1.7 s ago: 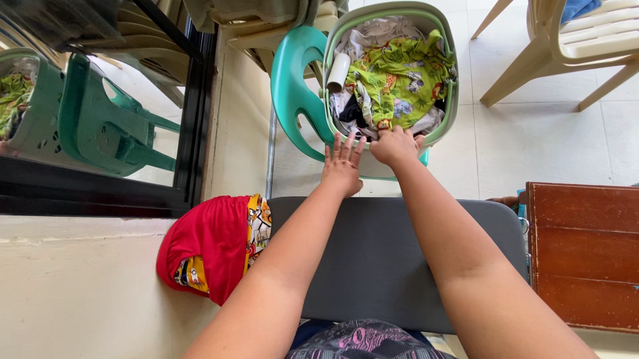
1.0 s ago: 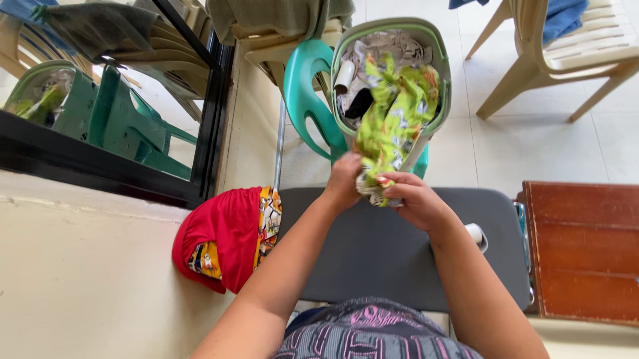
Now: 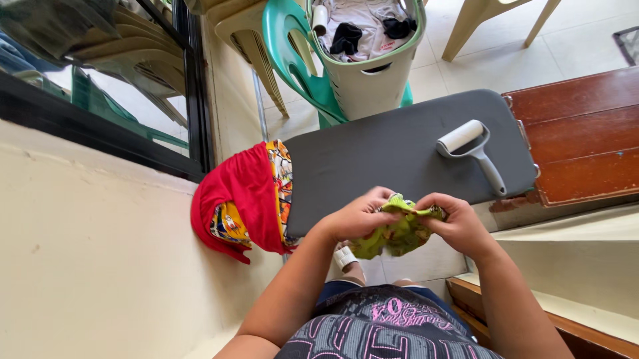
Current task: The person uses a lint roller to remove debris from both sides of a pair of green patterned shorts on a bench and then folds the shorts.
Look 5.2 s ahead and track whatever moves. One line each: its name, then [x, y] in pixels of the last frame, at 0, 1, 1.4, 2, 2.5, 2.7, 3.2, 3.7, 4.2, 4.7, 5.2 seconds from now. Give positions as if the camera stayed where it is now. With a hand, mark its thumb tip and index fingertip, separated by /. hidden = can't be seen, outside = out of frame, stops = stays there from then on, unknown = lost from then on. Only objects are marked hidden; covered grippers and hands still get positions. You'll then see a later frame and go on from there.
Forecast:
green animal-print shorts: [397, 227] [443, 247] [421, 299] [434, 247] [430, 244] [430, 258] [418, 253] [388, 154] [372, 159] [369, 159] [370, 172]
left hand: [394, 217]/[400, 208] [426, 286]/[436, 279] [442, 292]/[460, 292] [379, 269]/[381, 273] [378, 249]/[379, 248] [376, 258]/[372, 255] [356, 257]/[353, 253] [299, 147]/[290, 136] [333, 222]/[324, 227] [312, 223]/[311, 227] [310, 229]/[311, 233]
right hand: [418, 219]/[413, 207] [490, 276]/[472, 258] [420, 286]/[408, 275] [500, 244]/[486, 224] [481, 248]/[500, 241] [492, 250]/[492, 243] [470, 231]/[468, 225] [448, 117]/[441, 97] [385, 224]/[382, 220] [368, 226]/[369, 222] [359, 253]/[360, 250]

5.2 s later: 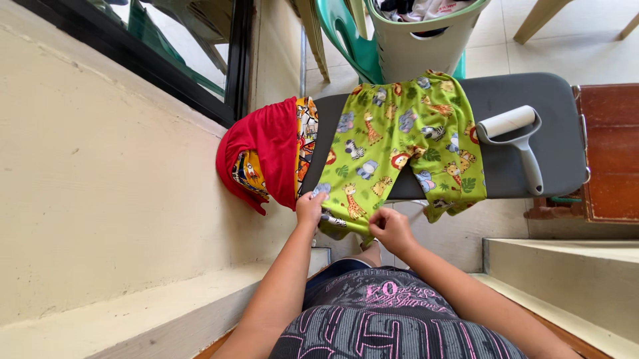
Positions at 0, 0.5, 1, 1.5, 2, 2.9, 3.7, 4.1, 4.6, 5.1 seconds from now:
green animal-print shorts: [399, 148] [400, 149] [408, 147] [402, 141] [411, 130] [400, 135] [399, 134] [406, 144] stops
gray-handled lint roller: [516, 138] [516, 138] [516, 138] [516, 138] [508, 126] [518, 113] [456, 50] [460, 111] [426, 84] [455, 60]
left hand: [327, 192]/[327, 197] [389, 204]/[387, 205] [429, 199]/[425, 209] [423, 181]/[426, 172] [441, 141]/[439, 142] [450, 133]/[434, 114] [435, 178]/[402, 130] [430, 178]/[402, 130] [432, 178]/[403, 128] [430, 186]/[402, 135]
right hand: [371, 224]/[373, 221] [479, 196]/[496, 192] [510, 191]/[510, 188] [493, 172]/[492, 168] [513, 151]/[527, 150] [514, 143]/[529, 131] [465, 77]/[466, 69] [480, 127]/[485, 115] [429, 105]/[429, 86] [456, 79]/[463, 74]

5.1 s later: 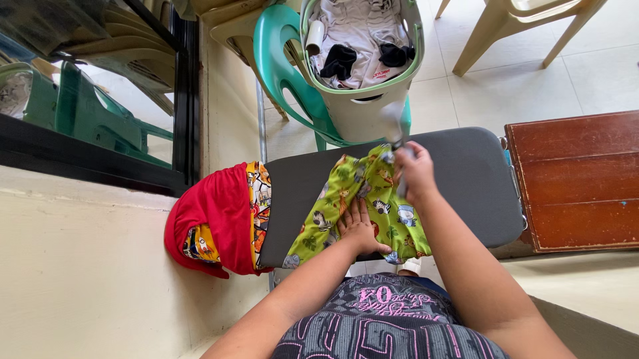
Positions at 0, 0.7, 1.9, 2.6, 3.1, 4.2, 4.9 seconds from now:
green animal-print shorts: [364, 204] [372, 204] [359, 196] [358, 199] [358, 203] [353, 195] [359, 200]
gray-handled lint roller: [395, 135] [463, 162] [463, 162] [463, 162] [463, 162] [385, 119] [377, 154]
left hand: [390, 251]/[358, 199] [348, 172]/[346, 154] [286, 224]/[277, 216] [376, 245]/[373, 253] [373, 251]/[366, 260] [383, 249]/[342, 199] [382, 248]/[342, 197]
right hand: [399, 151]/[406, 143] [406, 157]/[401, 148] [443, 213]/[450, 198] [438, 225]/[447, 220] [449, 224]/[460, 222] [394, 134]/[403, 127] [384, 176]/[386, 157]

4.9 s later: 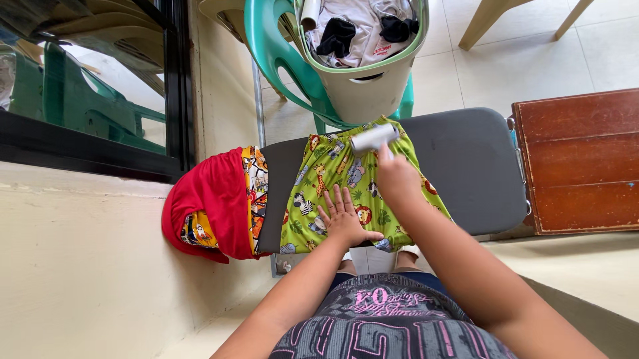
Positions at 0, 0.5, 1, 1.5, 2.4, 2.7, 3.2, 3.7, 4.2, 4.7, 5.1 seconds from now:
gray-handled lint roller: [377, 143] [432, 143] [353, 196] [295, 131] [311, 216] [319, 224] [394, 227] [324, 232] [410, 219] [451, 189] [462, 194]
left hand: [383, 239]/[342, 187] [334, 195]/[333, 190] [297, 172]/[298, 150] [319, 210]/[285, 181] [305, 243]/[265, 210] [297, 228]/[291, 225] [292, 230]/[286, 227] [293, 229]/[296, 210] [286, 228]/[290, 209] [291, 225]/[292, 209] [417, 213]/[423, 202]
right hand: [385, 165]/[386, 146] [421, 181]/[426, 175] [358, 222]/[367, 201] [299, 149]/[302, 135] [330, 229]/[324, 215] [338, 236]/[332, 221] [413, 244]/[402, 222] [338, 244]/[334, 227] [427, 231]/[417, 213] [459, 207]/[463, 187] [476, 214]/[479, 195]

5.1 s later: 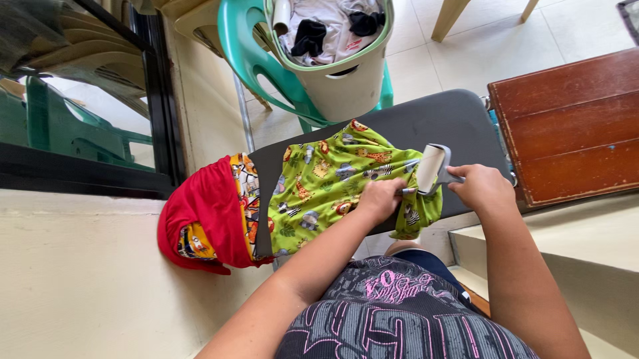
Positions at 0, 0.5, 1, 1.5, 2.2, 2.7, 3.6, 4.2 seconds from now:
green animal-print shorts: [344, 184] [352, 189] [347, 190] [355, 191] [362, 183] [351, 186] [348, 156] [335, 160]
gray-handled lint roller: [436, 172] [379, 147] [351, 175] [343, 142] [449, 120] [453, 130] stops
left hand: [397, 196]/[402, 184] [321, 179]/[322, 178] [270, 191]/[272, 194] [297, 168]/[288, 156] [290, 161]/[279, 159] [306, 217]/[305, 187] [287, 170]/[289, 163] [275, 149]/[266, 133]
right hand: [450, 189]/[452, 170] [399, 154]/[403, 145] [367, 173]/[372, 167] [359, 146]/[372, 141] [464, 123]/[482, 126] [381, 169]/[374, 159] [354, 158]/[354, 152] [322, 130]/[325, 117]

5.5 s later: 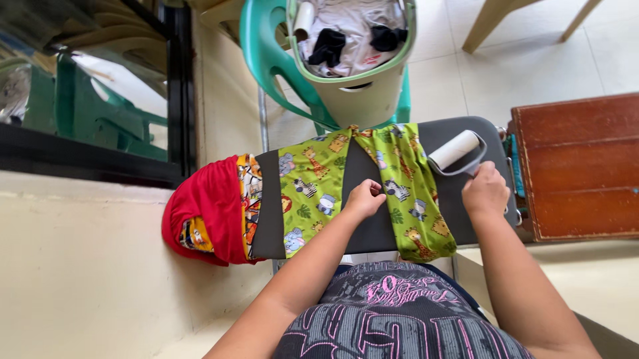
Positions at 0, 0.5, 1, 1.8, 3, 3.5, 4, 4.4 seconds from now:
gray-handled lint roller: [462, 159] [478, 169] stops
left hand: [382, 196]/[375, 189] [391, 211]/[379, 201] [412, 246]/[404, 220] [393, 225]/[388, 221] [353, 188]/[347, 180] [362, 215]/[361, 210] [379, 250]/[375, 242] [349, 137]/[345, 141]
right hand: [470, 180]/[480, 171] [435, 207]/[443, 201] [416, 209]/[422, 196] [406, 218]/[407, 213] [451, 191]/[447, 176] [439, 211]/[441, 210] [425, 234]/[426, 231] [409, 134]/[414, 136]

